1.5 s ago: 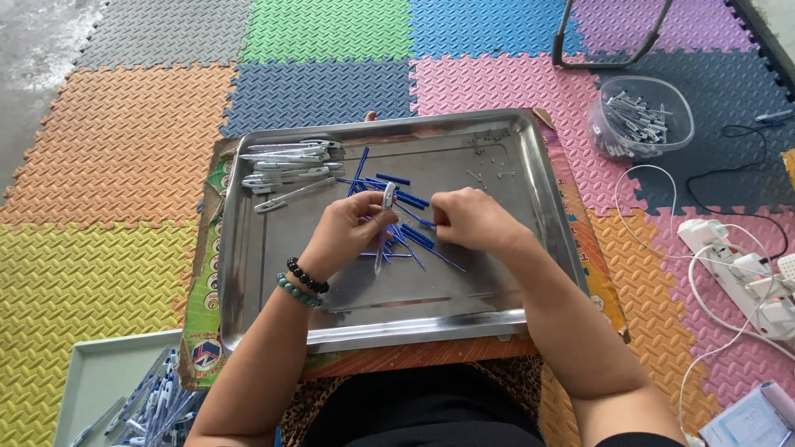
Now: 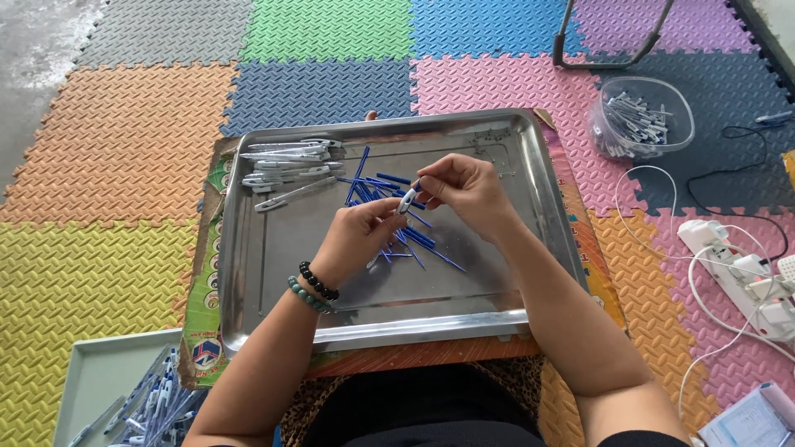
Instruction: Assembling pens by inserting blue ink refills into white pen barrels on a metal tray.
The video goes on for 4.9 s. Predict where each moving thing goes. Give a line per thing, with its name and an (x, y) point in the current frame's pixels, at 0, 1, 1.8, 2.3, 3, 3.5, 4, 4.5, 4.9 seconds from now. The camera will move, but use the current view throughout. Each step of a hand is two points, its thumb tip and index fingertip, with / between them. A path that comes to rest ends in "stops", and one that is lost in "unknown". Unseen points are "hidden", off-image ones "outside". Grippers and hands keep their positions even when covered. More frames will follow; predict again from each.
white pen barrel: (393, 225) (396, 217) (390, 210) (128, 220) hidden hidden hidden hidden hidden
white pen barrel: (296, 194) (296, 194) (296, 194) (296, 194) (296, 194) (301, 194) (387, 205) (393, 221) (368, 209)
short blue pen plunger: (419, 184) (425, 179) (417, 169) (126, 188) hidden hidden hidden hidden hidden
small metal spring: hidden hidden hidden hidden hidden (461, 158) (430, 159) (410, 179) hidden
left hand: (399, 222)/(404, 201) (394, 225)/(400, 210) (390, 220)/(392, 207) (143, 244)/(126, 231) (95, 255)/(87, 244) (277, 210)/(274, 202) (396, 197)/(394, 173) (402, 213)/(402, 190) (375, 199)/(374, 173)
right hand: (423, 180)/(422, 175) (429, 172)/(431, 178) (456, 155)/(456, 155) (473, 178)/(476, 172) (476, 172)/(480, 172) (464, 165)/(459, 155) (433, 164)/(438, 157) (412, 185)/(414, 179) (452, 160)/(452, 157)

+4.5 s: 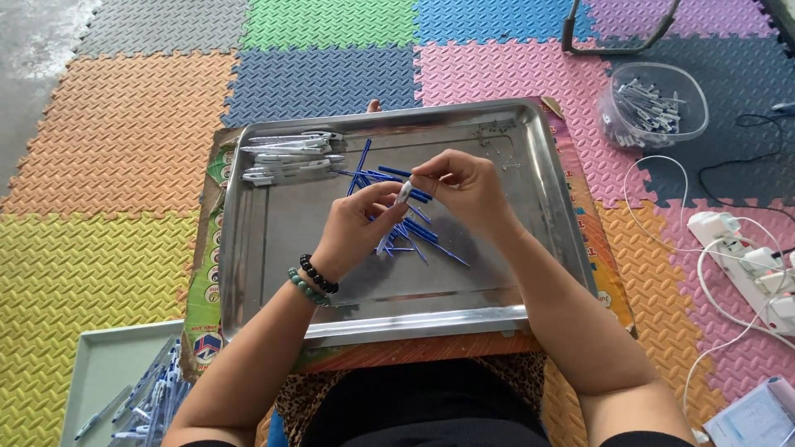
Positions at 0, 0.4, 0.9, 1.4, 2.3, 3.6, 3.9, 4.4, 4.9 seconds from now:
white pen barrel: (394, 217) (369, 205) (362, 209) (369, 217) (377, 230) (369, 221) (379, 223) stops
short blue pen plunger: hidden hidden hidden (409, 203) (409, 203) (406, 188) (410, 186) (411, 184) (407, 191)
left hand: (403, 209)/(403, 185) (376, 195)/(375, 169) (368, 201)/(367, 172) (375, 209)/(375, 179) (383, 227)/(393, 200) (375, 221)/(383, 194) (383, 224)/(392, 194) stops
right hand: (413, 181)/(416, 175) (455, 155)/(455, 152) (407, 208)/(412, 207) (424, 181)/(418, 171) (411, 181)/(397, 175) (418, 182)/(413, 177) (419, 174)/(419, 170) (421, 172)/(417, 161) (414, 179)/(414, 177)

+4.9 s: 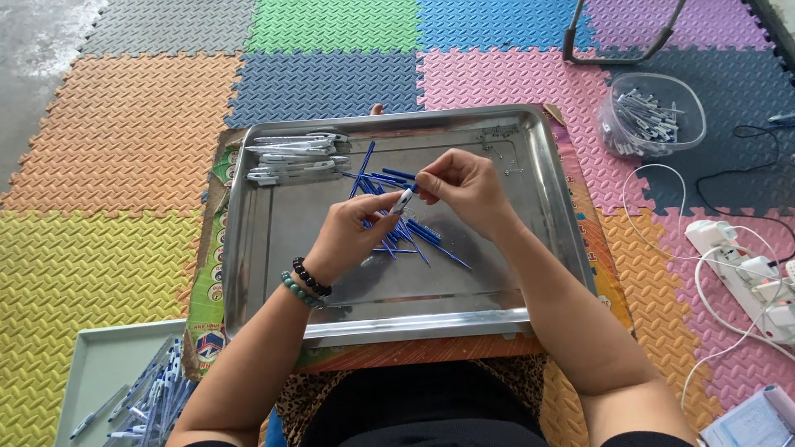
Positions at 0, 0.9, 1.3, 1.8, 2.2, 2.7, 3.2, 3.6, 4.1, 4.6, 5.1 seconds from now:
white pen barrel: (391, 219) (395, 214) (396, 214) (399, 212) (400, 213) (265, 188) (118, 375) hidden hidden hidden hidden
white pen barrel: hidden hidden hidden (298, 174) (298, 174) (298, 174) (298, 174) (298, 174) (298, 174) (319, 160) (405, 218)
left hand: (393, 221)/(401, 189) (388, 222)/(399, 206) (387, 225)/(398, 210) (391, 226)/(399, 212) (391, 227)/(401, 211) (288, 191)/(289, 166) (126, 376)/(120, 380) (153, 391)/(147, 384) (266, 167)/(278, 158) (337, 164)/(342, 151) (409, 204)/(413, 184)
right hand: (422, 176)/(421, 174) (427, 174)/(426, 176) (428, 175)/(425, 177) (429, 167)/(432, 190) (428, 166)/(440, 197) (483, 134)/(484, 136) (438, 196)/(435, 190) (436, 221)/(436, 219) (436, 204)/(443, 203) (433, 180)/(431, 169) (425, 167)/(426, 159)

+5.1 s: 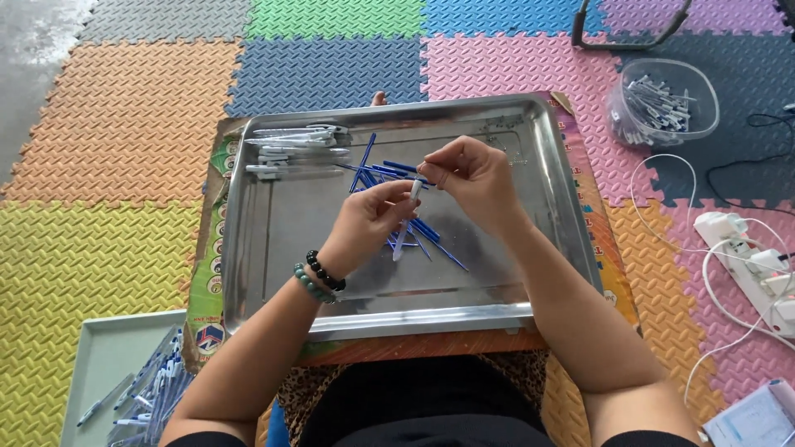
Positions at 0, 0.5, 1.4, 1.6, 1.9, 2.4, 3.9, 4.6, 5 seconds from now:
white pen barrel: (406, 221) (401, 225) (384, 224) (382, 219) (379, 219) (381, 238) (393, 236) (405, 240) (407, 242)
thin blue ink refill: hidden hidden (434, 143) (429, 154) (429, 163) (440, 176) hidden hidden hidden
left hand: (410, 206)/(415, 186) (405, 211)/(410, 189) (386, 196)/(390, 169) (381, 191)/(385, 166) (380, 190)/(386, 164) (393, 216)/(406, 193) (401, 218)/(408, 196) (410, 222)/(419, 202) (409, 218)/(419, 203)
right hand: (427, 169)/(428, 161) (419, 174)/(418, 174) (466, 146)/(471, 144) (465, 147)/(467, 146) (462, 150)/(462, 149) (463, 152)/(464, 150) (438, 172)/(436, 171) (429, 177)/(427, 175) (423, 186)/(422, 190)

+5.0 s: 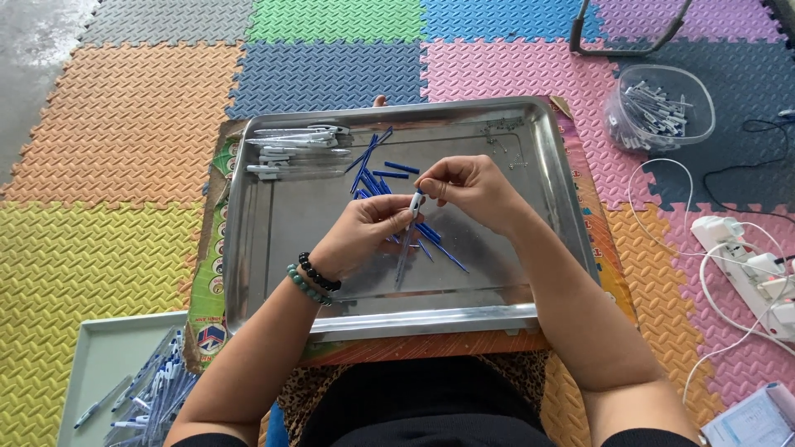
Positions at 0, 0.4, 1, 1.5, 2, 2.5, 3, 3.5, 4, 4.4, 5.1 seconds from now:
white pen barrel: (407, 238) (408, 240) (368, 200) (111, 284) hidden hidden hidden hidden hidden hidden hidden
white pen barrel: hidden hidden hidden hidden hidden hidden (299, 174) (316, 131) (381, 217) (386, 226) (386, 227)
small metal spring: hidden hidden hidden hidden hidden (498, 158) (475, 156) (458, 171) (446, 170) (422, 187) (416, 182)
left hand: (409, 215)/(419, 200) (409, 214)/(419, 202) (365, 190)/(370, 164) (114, 277)/(104, 271) (175, 360)/(172, 354) (223, 173)/(234, 162) (260, 184)/(259, 179) (295, 110)/(292, 93) (399, 189)/(399, 164) (419, 196)/(415, 192) (411, 185)/(416, 188)
right hand: (423, 184)/(421, 187) (420, 187)/(421, 192) (432, 180)/(434, 177) (506, 163)/(500, 148) (515, 168)/(510, 158) (506, 163)/(504, 154) (484, 157)/(484, 149) (457, 175)/(465, 164) (445, 172)/(455, 168) (424, 181)/(428, 188) (422, 198)/(424, 180)

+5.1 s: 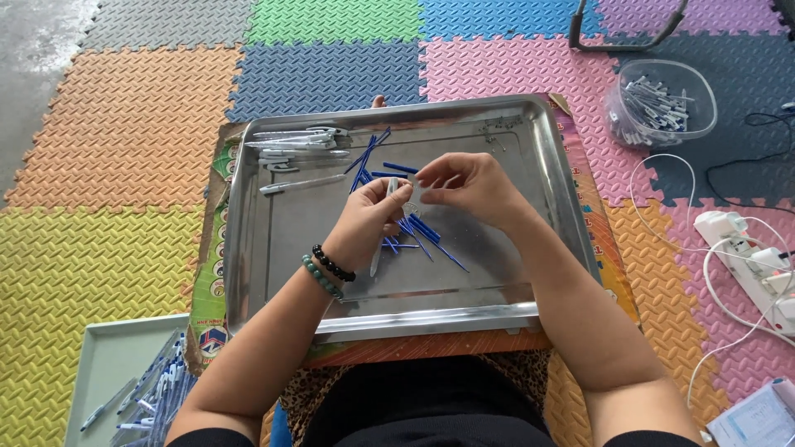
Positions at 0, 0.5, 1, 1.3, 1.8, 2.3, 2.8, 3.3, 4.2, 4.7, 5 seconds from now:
white pen barrel: (383, 227) (390, 229) (370, 208) (374, 199) (391, 221) (402, 235) (401, 228) (393, 228) (399, 238) stops
thin blue ink refill: (441, 250) (441, 250) (441, 250) (450, 249) (450, 206) (451, 149) (415, 185) hidden hidden hidden hidden
short blue pen plunger: hidden hidden hidden hidden hidden (439, 215) (439, 215) (429, 184) (423, 177) (426, 183) (428, 185)
left hand: (408, 186)/(413, 188) (408, 191)/(421, 182) (374, 175)/(383, 153) (374, 172)/(373, 141) (394, 195)/(396, 177) (411, 217)/(418, 193) (407, 211)/(414, 184) (398, 207)/(404, 187) (407, 222)/(414, 200) (408, 219)/(418, 201) (410, 219)/(421, 202)
right hand: (419, 199)/(420, 180) (422, 175)/(420, 173) (417, 220)/(420, 213) (434, 236)/(439, 229) (438, 214)/(440, 212) (469, 131)/(472, 125) (422, 185)/(419, 164) (440, 192)/(437, 185) (429, 173)/(428, 155) (434, 168)/(427, 164) (436, 168)/(429, 166)

